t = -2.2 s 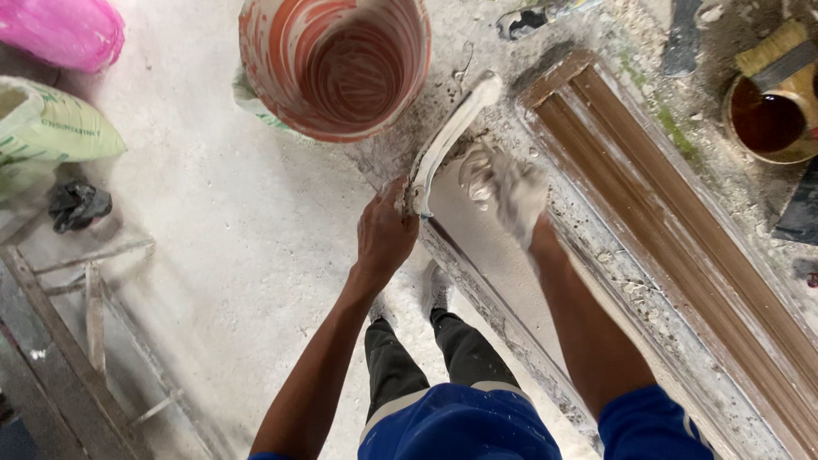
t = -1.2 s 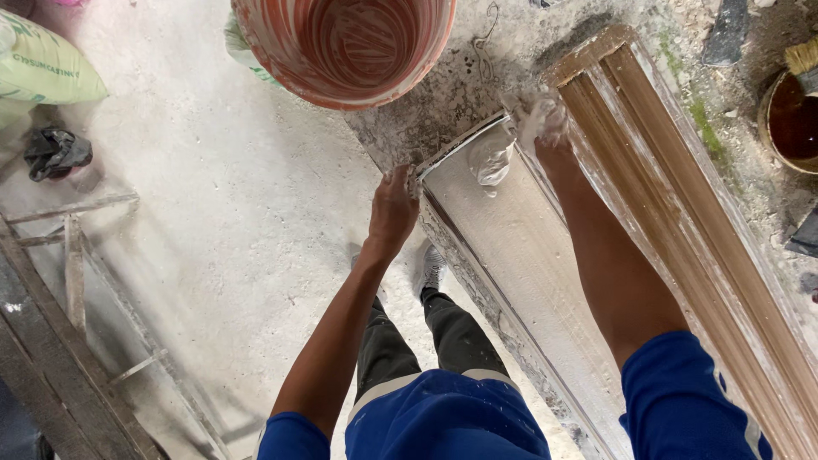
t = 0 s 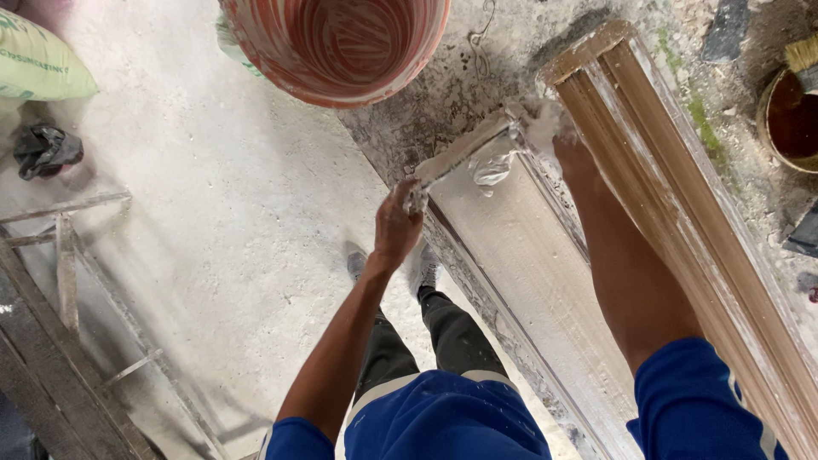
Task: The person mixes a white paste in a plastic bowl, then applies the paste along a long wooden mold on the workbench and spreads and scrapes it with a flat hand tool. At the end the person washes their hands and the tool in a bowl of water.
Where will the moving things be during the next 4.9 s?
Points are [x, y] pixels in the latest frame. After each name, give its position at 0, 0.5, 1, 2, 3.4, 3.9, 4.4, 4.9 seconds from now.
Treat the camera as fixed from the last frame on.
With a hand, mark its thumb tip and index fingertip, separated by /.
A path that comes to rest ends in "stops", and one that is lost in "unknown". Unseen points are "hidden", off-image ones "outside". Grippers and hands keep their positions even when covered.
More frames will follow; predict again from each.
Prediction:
curved flat plaster scraper: [469, 156] [488, 186] [537, 256] [656, 439] outside outside outside outside
left hand: [422, 196]/[422, 168] [443, 224]/[443, 208] [494, 300]/[497, 278] outside outside outside outside outside
right hand: [504, 92]/[513, 90] [572, 150]/[584, 144] [626, 217]/[638, 207] [725, 392]/[732, 374] outside outside outside outside

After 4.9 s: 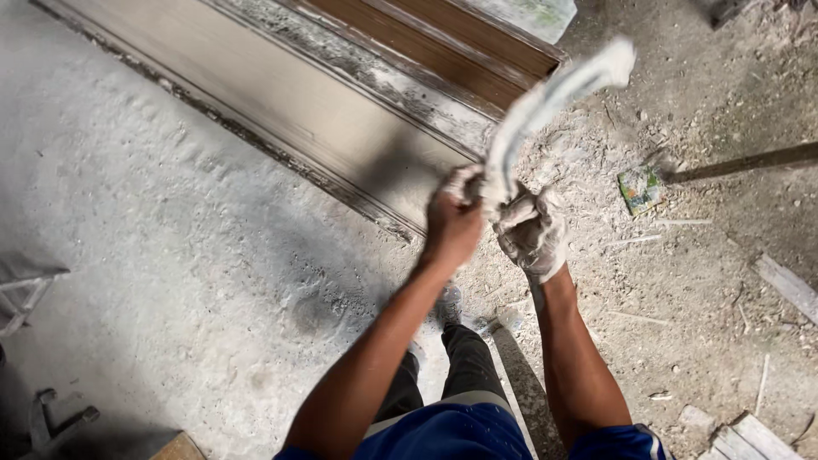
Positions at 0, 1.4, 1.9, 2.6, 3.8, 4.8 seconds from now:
curved flat plaster scraper: [532, 107] [332, 187] [340, 176] [209, 102] [281, 76] [308, 94]
left hand: [488, 184]/[489, 169] [323, 269]/[318, 252] [325, 240]/[325, 229] [245, 209]/[217, 180] [256, 116]/[241, 103] [274, 130]/[275, 128]
right hand: [552, 190]/[526, 204] [463, 210]/[475, 172] [400, 119]/[392, 111] [371, 169]/[375, 169] [311, 39]/[308, 33] [343, 55]/[343, 51]

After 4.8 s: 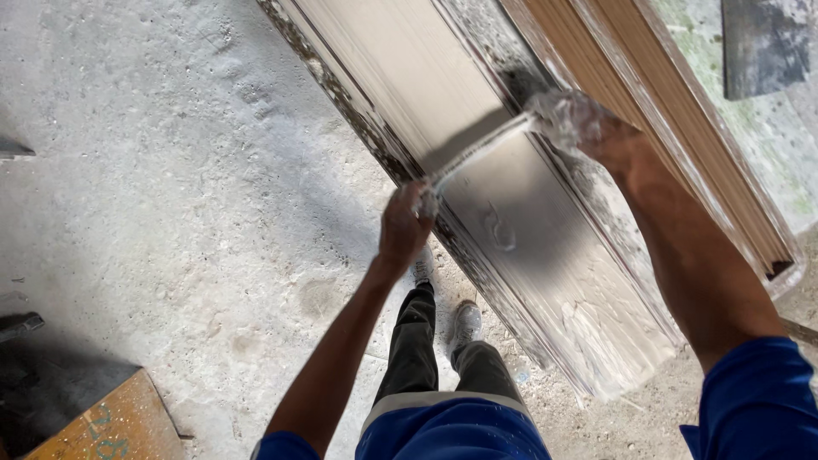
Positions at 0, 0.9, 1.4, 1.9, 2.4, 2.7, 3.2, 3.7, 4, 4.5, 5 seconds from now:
curved flat plaster scraper: [478, 149] [682, 398] [719, 294] [349, 288] [208, 196] [75, 77] outside outside outside outside outside
left hand: [432, 187]/[429, 179] [614, 435]/[615, 414] [629, 367]/[635, 349] [353, 365]/[353, 344] [221, 269]/[228, 254] [94, 158]/[110, 144] outside outside outside outside outside
right hand: [535, 118]/[531, 107] [751, 386]/[742, 364] [693, 402]/[636, 378] [584, 309]/[572, 304] [445, 137]/[428, 154] [389, 33]/[375, 48] outside outside outside outside outside

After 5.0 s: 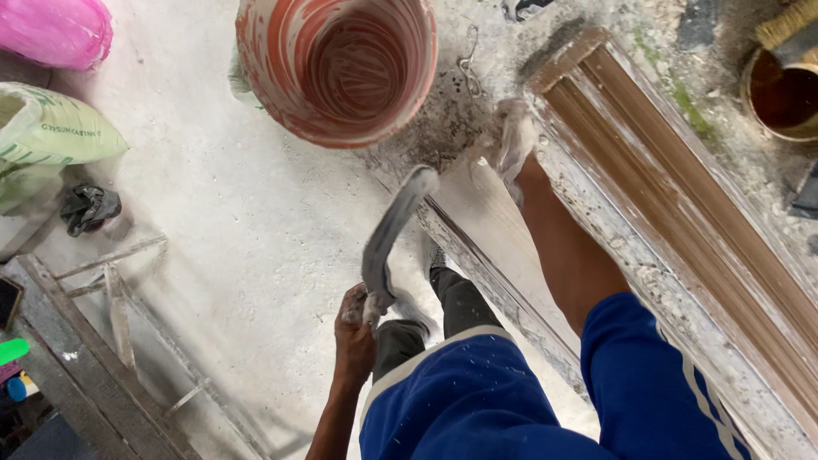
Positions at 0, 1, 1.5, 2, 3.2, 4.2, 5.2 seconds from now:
curved flat plaster scraper: [387, 235] [467, 162] [477, 177] [468, 161] [604, 307] outside outside
left hand: [377, 302]/[376, 286] [423, 226]/[416, 190] [440, 231]/[434, 205] [427, 222]/[420, 193] [559, 352]/[560, 332] outside outside
right hand: [499, 96]/[500, 94] [509, 127]/[503, 115] [522, 137]/[518, 140] [514, 125]/[503, 120] [644, 287]/[633, 265] outside/[795, 452] outside

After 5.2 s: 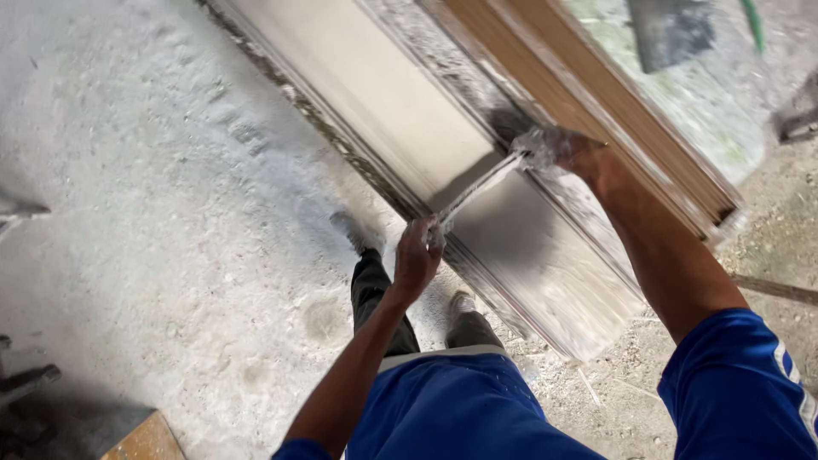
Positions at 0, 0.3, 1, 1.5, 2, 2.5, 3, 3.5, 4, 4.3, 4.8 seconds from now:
curved flat plaster scraper: [479, 188] [540, 260] [647, 359] [497, 197] [442, 239] [412, 253] [406, 256] [352, 238] [321, 184] [374, 164] [532, 223]
left hand: [441, 226]/[436, 214] [505, 302]/[502, 290] [587, 397]/[585, 382] [479, 301]/[481, 288] [447, 333]/[440, 319] [427, 345]/[421, 332] [411, 343]/[408, 332] [356, 327]/[355, 312] [299, 270]/[301, 256] [340, 247]/[342, 232] [458, 263]/[465, 252]
right hand: [519, 161]/[509, 134] [613, 226]/[581, 213] [731, 377]/[734, 337] [589, 342]/[569, 311] [560, 362]/[571, 311] [482, 242]/[516, 188] [659, 375]/[700, 350] [486, 242]/[533, 222] [580, 318]/[619, 310] [574, 309]/[615, 304] [596, 322]/[614, 331]

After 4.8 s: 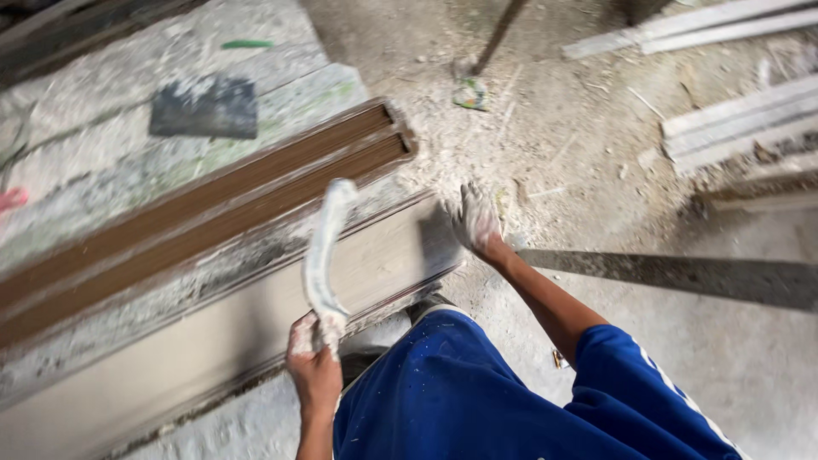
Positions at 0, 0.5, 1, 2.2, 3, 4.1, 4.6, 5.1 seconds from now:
curved flat plaster scraper: [321, 252] [406, 186] [363, 157] [458, 113] [241, 226] [315, 270] [305, 288] [278, 296]
left hand: [330, 323]/[326, 312] [383, 262]/[378, 245] [382, 217]/[401, 204] [455, 183]/[465, 179] [289, 274]/[303, 249] [333, 330]/[315, 319] [335, 336]/[311, 333] [308, 337]/[296, 339]
right hand: [439, 204]/[456, 187] [407, 224]/[389, 233] [459, 207]/[438, 210] [514, 182]/[492, 190] [386, 257]/[397, 223] [398, 225]/[377, 202] [297, 228]/[276, 219] [272, 239]/[258, 236]

